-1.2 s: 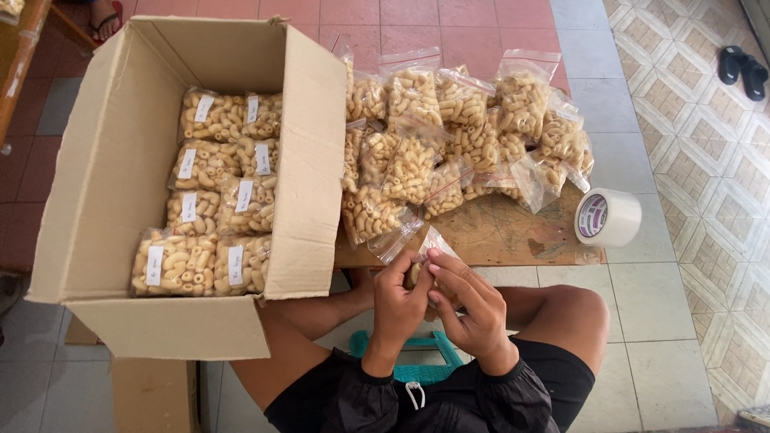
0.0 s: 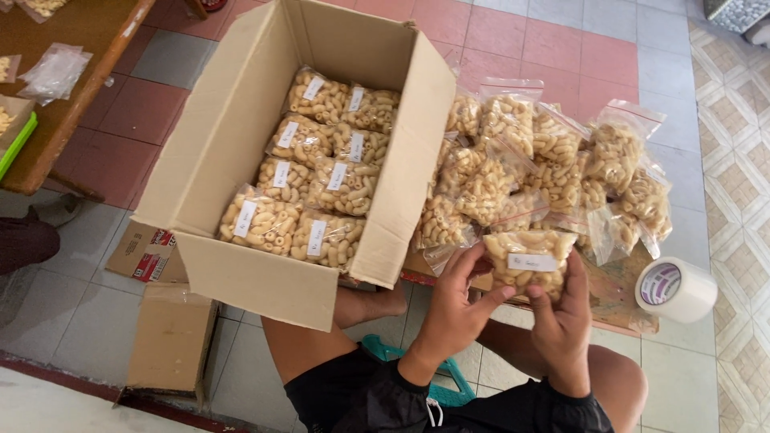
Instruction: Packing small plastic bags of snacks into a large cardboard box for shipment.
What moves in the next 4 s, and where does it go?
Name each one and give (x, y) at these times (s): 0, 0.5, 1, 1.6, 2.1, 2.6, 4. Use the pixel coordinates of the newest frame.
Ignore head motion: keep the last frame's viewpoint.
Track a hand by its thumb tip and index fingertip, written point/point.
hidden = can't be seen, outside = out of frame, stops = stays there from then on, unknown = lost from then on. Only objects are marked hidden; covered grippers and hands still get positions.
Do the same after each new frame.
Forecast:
labeled clear bag of snacks: (527, 261) (461, 189) (282, 133) (277, 172) (275, 175) (278, 177) (307, 168)
left hand: (513, 287)/(497, 240) (428, 249)/(399, 201) (262, 164)/(212, 134) (222, 162)/(208, 130) (223, 158)/(208, 131) (230, 161)/(207, 131) (429, 229)/(417, 167)
right hand: (533, 288)/(567, 246) (479, 220)/(513, 156) (292, 154)/(274, 108) (272, 169)/(249, 143) (281, 179)/(261, 173) (271, 175)/(261, 153) (557, 275)/(556, 264)

